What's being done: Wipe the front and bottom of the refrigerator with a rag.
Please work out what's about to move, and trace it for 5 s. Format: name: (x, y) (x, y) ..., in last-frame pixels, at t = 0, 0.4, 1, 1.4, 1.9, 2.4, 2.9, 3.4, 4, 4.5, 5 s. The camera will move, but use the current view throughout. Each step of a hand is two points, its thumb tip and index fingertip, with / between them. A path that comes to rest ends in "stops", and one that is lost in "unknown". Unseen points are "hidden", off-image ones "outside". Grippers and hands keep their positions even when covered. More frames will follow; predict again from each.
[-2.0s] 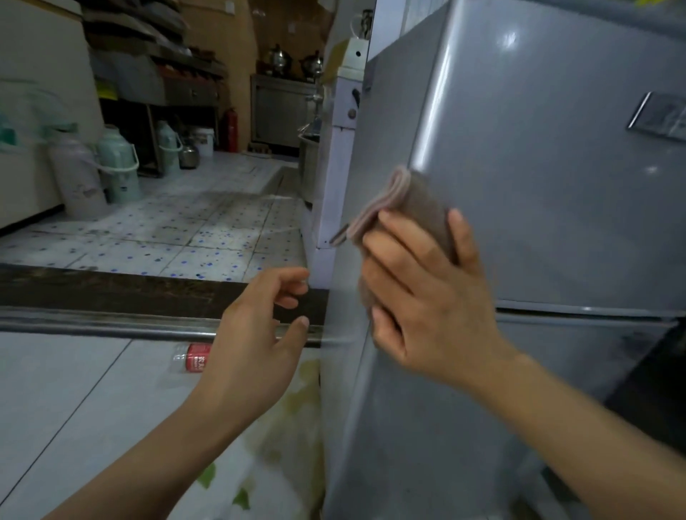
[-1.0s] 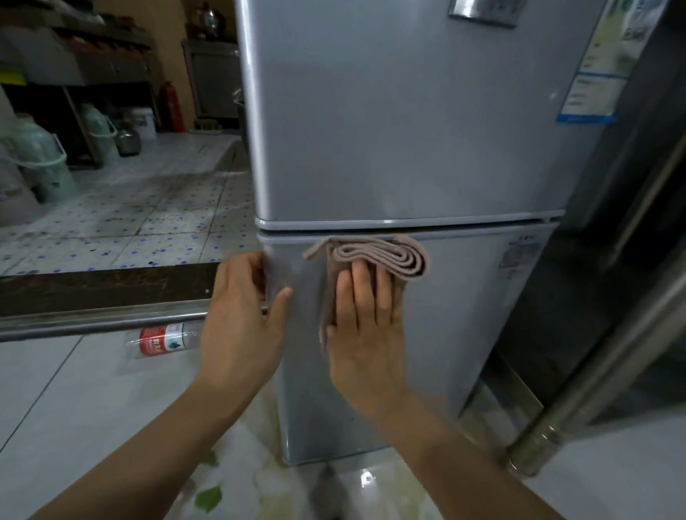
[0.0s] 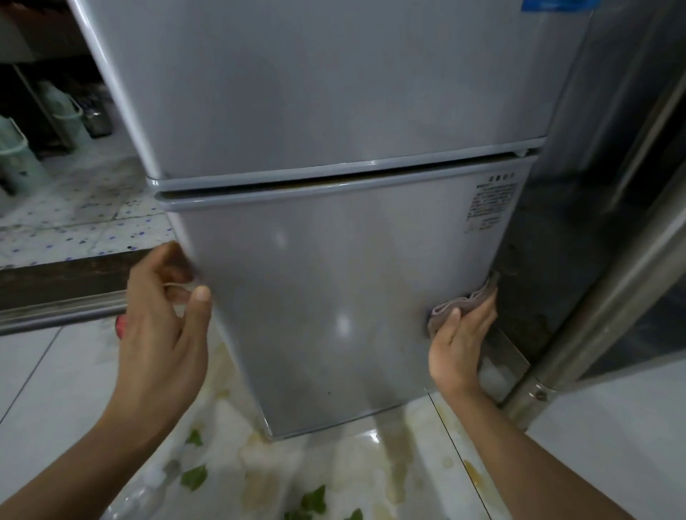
folded pinkish-brown rag: (463, 307) (436, 295) (354, 311) (330, 246) (266, 219) (223, 234) (260, 356) (301, 326) (366, 335) (424, 309) (465, 297)
left hand: (206, 282)/(182, 247) (223, 314)/(217, 303) (226, 314)/(215, 299) (216, 333)/(214, 307) (187, 346)/(186, 307) (143, 367)/(137, 322) (161, 384)/(155, 344) (235, 362)/(229, 333) (248, 347)/(229, 337) stops
right hand: (457, 305)/(493, 288) (399, 307)/(447, 287) (300, 338)/(344, 298) (271, 283)/(314, 233) (226, 280)/(229, 213) (217, 290)/(183, 236) (291, 402)/(263, 383) (303, 360)/(268, 344) (358, 351)/(354, 335) (410, 316)/(424, 307) (459, 320)/(475, 295)

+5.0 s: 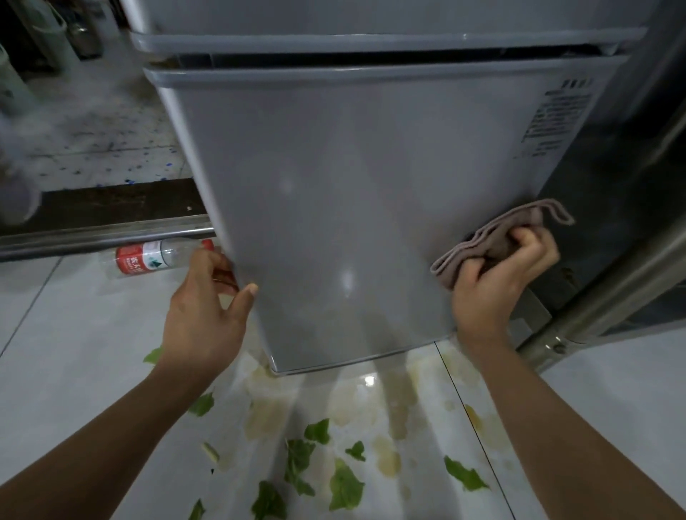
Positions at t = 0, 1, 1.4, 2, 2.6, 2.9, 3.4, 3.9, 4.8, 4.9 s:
folded pinkish-brown rag: (495, 240) (448, 316) (402, 319) (339, 328) (294, 353) (250, 313) (271, 347) (268, 346) (372, 338) (340, 346)
left hand: (255, 279)/(234, 265) (260, 302)/(249, 294) (260, 304)/(248, 299) (247, 311)/(250, 305) (215, 336)/(231, 309) (192, 336)/(203, 313) (200, 346)/(206, 323) (219, 338)/(226, 316) (270, 322)/(253, 312) (270, 322)/(254, 309)
right hand: (485, 265)/(507, 239) (450, 323)/(469, 310) (392, 336)/(412, 321) (331, 339)/(341, 332) (300, 359)/(305, 352) (255, 303)/(270, 314) (258, 347)/(284, 348) (266, 344)/(288, 352) (382, 341)/(388, 330) (344, 351)/(353, 337)

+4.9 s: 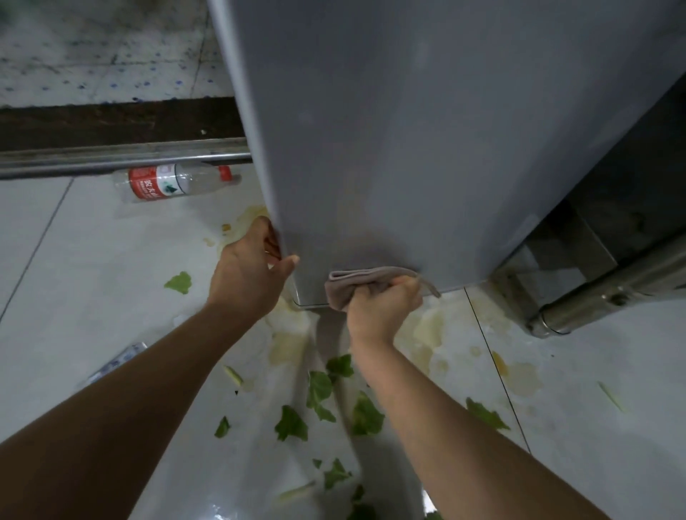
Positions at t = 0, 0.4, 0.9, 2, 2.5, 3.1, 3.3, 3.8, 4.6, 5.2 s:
folded pinkish-brown rag: (370, 283) (482, 268) (473, 282) (455, 283) (381, 299) (334, 311) (315, 312) (285, 312) outside hidden
left hand: (297, 251)/(280, 236) (296, 253)/(280, 238) (297, 256)/(279, 232) (313, 255)/(295, 243) (312, 254)/(296, 236) (312, 255)/(297, 231) (310, 258)/(297, 235) (259, 268)/(267, 243) unknown
right hand: (374, 289)/(384, 274) (483, 275)/(511, 262) (485, 283)/(501, 272) (492, 279)/(480, 278) (406, 302)/(410, 296) (352, 306)/(355, 304) (337, 308)/(341, 306) (296, 312)/(311, 314) (35, 88)/(53, 39) unknown

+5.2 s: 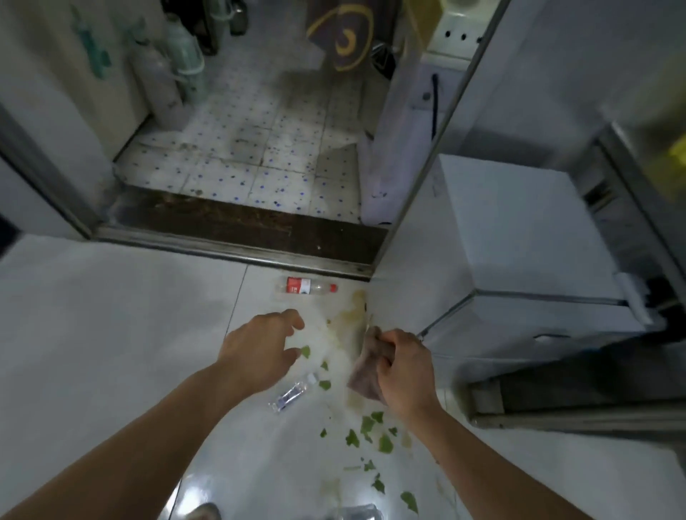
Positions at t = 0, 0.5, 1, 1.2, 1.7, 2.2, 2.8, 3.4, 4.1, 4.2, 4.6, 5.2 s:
folded pinkish-brown rag: (371, 362) (444, 302) (481, 270) (483, 255) (480, 276) (482, 286) (479, 284) (444, 304) (454, 231) (433, 243) (447, 213) (421, 215)
left hand: (299, 344)/(304, 320) (324, 279)/(339, 260) (423, 226)/(436, 215) (440, 220)/(459, 210) (423, 217)/(462, 219) (429, 221)/(456, 218) (450, 227)/(456, 215) (438, 220)/(460, 208) (433, 184)/(453, 174) (430, 184)/(452, 173) (433, 168)/(448, 156) (425, 174)/(440, 149)
right hand: (387, 349)/(378, 332) (467, 304)/(466, 282) (483, 279)/(498, 265) (482, 264)/(487, 261) (467, 285)/(476, 280) (470, 291)/(471, 282) (469, 282)/(471, 277) (437, 307)/(443, 291) (446, 236)/(450, 219) (424, 252)/(429, 231) (435, 220)/(445, 201) (413, 223)/(419, 203)

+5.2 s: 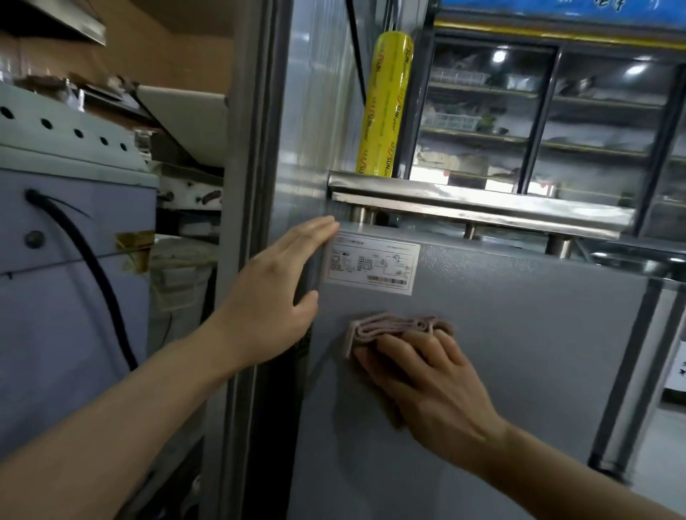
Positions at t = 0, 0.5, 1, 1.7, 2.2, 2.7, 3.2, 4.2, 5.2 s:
folded pinkish-brown rag: (391, 343) (352, 337) (325, 381) (424, 397) (471, 415) (554, 423) (594, 431) (528, 482) (397, 482)
left hand: (315, 287)/(337, 213) (288, 324)/(300, 247) (253, 363)/(266, 290) (349, 373)/(313, 313) (351, 374)/(307, 312) (411, 421)/(424, 348) (407, 415)/(424, 346) (387, 458)/(413, 393) (305, 479)/(318, 399)
right hand: (386, 374)/(361, 334) (347, 359)/(324, 322) (309, 414)/(293, 384) (423, 410)/(400, 377) (471, 439)/(450, 400) (551, 452)/(529, 401) (588, 454)/(594, 400) (521, 512)/(504, 462) (390, 508)/(361, 471)

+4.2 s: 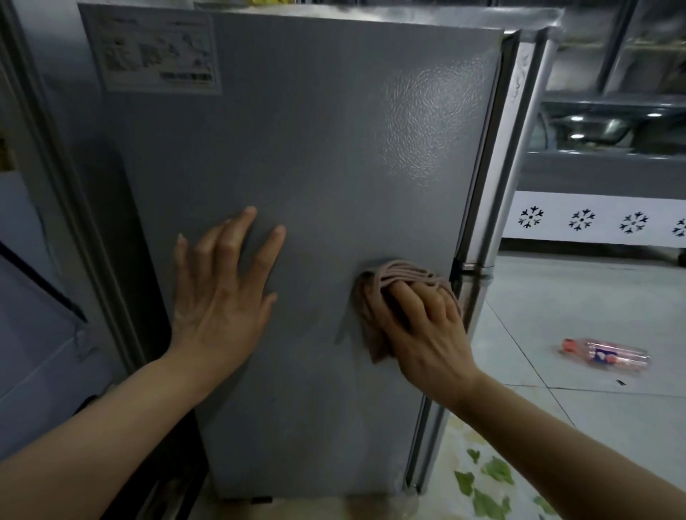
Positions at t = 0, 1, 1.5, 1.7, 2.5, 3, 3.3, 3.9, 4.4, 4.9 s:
folded pinkish-brown rag: (399, 295) (273, 314) (232, 314) (185, 214) (227, 278) (318, 275) (352, 336) (444, 289) (428, 373) (387, 400)
left hand: (264, 297)/(269, 224) (182, 326)/(171, 246) (159, 340)/(139, 256) (134, 334)/(111, 257) (152, 360)/(136, 289) (207, 367)/(207, 296) (233, 376)/(253, 304) (286, 356)/(317, 294) (276, 392)/(318, 334) (274, 384)/(308, 337)
right hand: (393, 322)/(374, 280) (267, 336)/(239, 312) (228, 340)/(197, 313) (173, 243)/(157, 196) (224, 309)/(191, 274) (313, 300)/(292, 265) (365, 353)/(326, 332) (441, 311)/(436, 275) (422, 393)/(410, 368) (399, 431)/(361, 410)

